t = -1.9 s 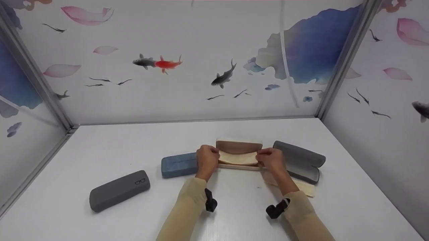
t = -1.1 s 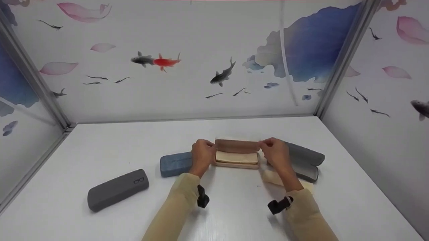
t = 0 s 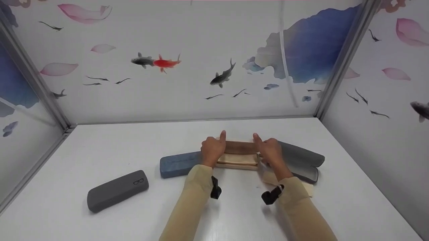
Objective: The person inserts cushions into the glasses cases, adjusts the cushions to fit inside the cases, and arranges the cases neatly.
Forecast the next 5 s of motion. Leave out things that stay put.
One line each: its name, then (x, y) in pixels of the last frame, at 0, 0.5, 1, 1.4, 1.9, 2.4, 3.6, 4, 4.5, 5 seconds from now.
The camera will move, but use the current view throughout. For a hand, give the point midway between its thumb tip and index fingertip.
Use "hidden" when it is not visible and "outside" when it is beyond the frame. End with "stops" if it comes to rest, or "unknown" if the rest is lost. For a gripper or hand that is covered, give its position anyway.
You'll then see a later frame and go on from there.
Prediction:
left hand: (225, 139) (224, 141) (223, 142) (223, 147) (224, 150) (224, 156) (224, 158) (224, 159) (223, 150) (237, 151)
right hand: (259, 143) (259, 144) (258, 147) (260, 152) (260, 156) (257, 158) (258, 158) (256, 159) (264, 155) (279, 163)

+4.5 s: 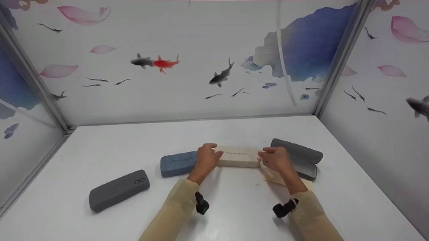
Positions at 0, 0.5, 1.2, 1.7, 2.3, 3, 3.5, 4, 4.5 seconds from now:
pale yellow cushion cloth: (278, 178) (278, 178) (278, 178) (292, 179) (291, 180) (293, 177) (295, 163) stops
left hand: (223, 149) (236, 149) (263, 166) (268, 172) (265, 176) (269, 171) (272, 154) stops
right hand: (263, 152) (278, 160) (307, 177) (313, 183) (310, 189) (311, 186) (313, 173) (316, 168) (315, 170)

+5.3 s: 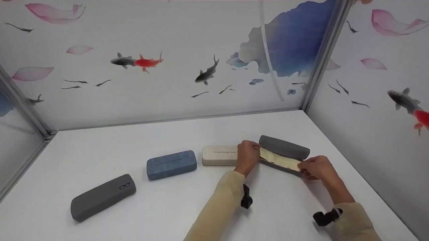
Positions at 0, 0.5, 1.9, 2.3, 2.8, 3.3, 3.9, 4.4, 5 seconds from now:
left hand: (261, 148) (262, 139) (268, 143) (267, 142) (267, 144) (265, 145) (265, 149) (263, 150) (263, 146)
right hand: (302, 167) (305, 156) (304, 156) (303, 157) (302, 159) (301, 159) (300, 161) (303, 162) (300, 158)

